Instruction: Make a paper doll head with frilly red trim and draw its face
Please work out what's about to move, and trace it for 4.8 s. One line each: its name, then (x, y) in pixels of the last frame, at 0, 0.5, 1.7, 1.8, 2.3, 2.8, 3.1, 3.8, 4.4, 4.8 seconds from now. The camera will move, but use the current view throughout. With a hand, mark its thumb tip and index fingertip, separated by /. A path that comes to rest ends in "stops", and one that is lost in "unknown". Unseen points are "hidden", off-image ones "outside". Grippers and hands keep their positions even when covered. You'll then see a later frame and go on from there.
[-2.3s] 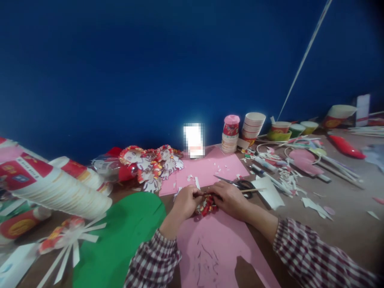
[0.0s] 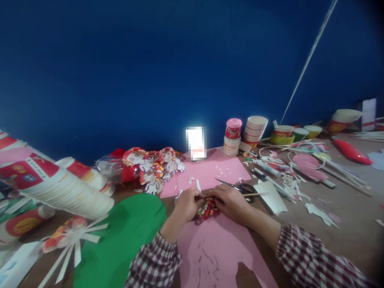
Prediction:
paper doll head with frilly red trim: (207, 209) (208, 208) (203, 208) (203, 208) (211, 214) (211, 222) (216, 227) stops
thin wooden stick: (249, 195) (249, 195) (255, 190) (255, 191) (257, 192) (255, 192) (253, 190) stops
left hand: (204, 200)/(205, 200) (202, 199)/(205, 199) (200, 191)/(196, 198) (199, 192)/(197, 198) (209, 184)/(210, 187) (213, 188)/(213, 188) (211, 189)/(211, 186) (213, 189)/(209, 182) (212, 189)/(209, 186) (212, 187)/(210, 187)
right hand: (217, 199)/(206, 195) (215, 199)/(205, 194) (220, 188)/(218, 189) (220, 188)/(218, 189) (221, 186)/(216, 184) (219, 187)/(214, 184) stops

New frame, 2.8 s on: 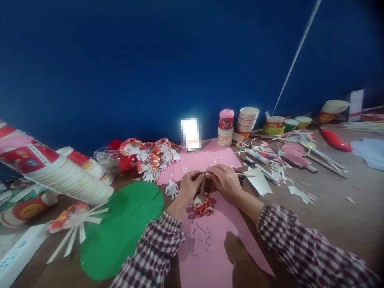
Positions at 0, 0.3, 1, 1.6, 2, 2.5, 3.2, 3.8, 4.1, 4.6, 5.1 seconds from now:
paper doll head with frilly red trim: (203, 204) (207, 207) (207, 206) (206, 206) (206, 206) (206, 206) (209, 209) stops

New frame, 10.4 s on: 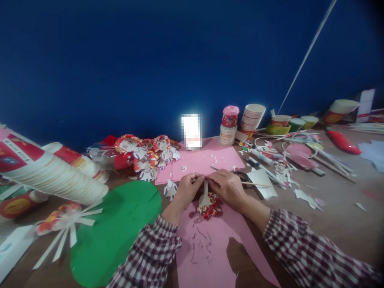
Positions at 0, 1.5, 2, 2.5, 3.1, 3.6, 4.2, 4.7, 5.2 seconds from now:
left hand: (206, 176)/(206, 178) (207, 179)/(206, 184) (210, 182)/(208, 182) (209, 183)/(209, 181) (206, 177)/(205, 184) (206, 178)/(206, 184) (207, 178)/(207, 182) (208, 181)/(202, 170) (208, 178)/(206, 175)

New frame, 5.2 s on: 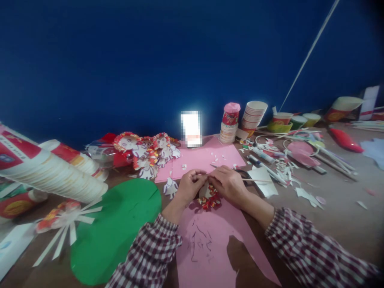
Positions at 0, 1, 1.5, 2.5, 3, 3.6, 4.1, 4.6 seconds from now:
thin wooden stick: (248, 180) (248, 181) (248, 180) (247, 177) (240, 166) (248, 177) (248, 181) (250, 182)
left hand: (209, 176)/(206, 173) (209, 179)/(205, 172) (207, 175)/(204, 171) (209, 180)/(205, 172) (204, 174)/(198, 168) (206, 178)/(203, 171) (206, 180)/(207, 174) (207, 179)/(208, 173)

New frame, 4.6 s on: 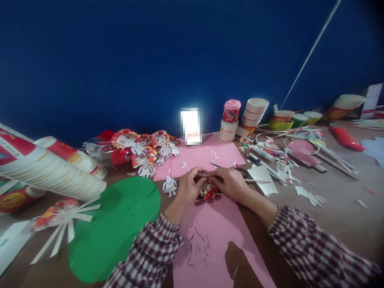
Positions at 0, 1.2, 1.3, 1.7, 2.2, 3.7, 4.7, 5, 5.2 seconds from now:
paper doll head with frilly red trim: (209, 191) (210, 191) (211, 191) (211, 191) (204, 185) (209, 185) stops
thin wooden stick: (250, 180) (250, 179) (249, 179) (250, 180) (237, 164) (247, 169) (227, 168) (216, 172) (209, 172)
left hand: (206, 177)/(207, 172) (208, 176)/(209, 182) (209, 176)/(209, 179) (209, 176)/(210, 180) (199, 170)/(201, 173) (205, 176)/(202, 167) stops

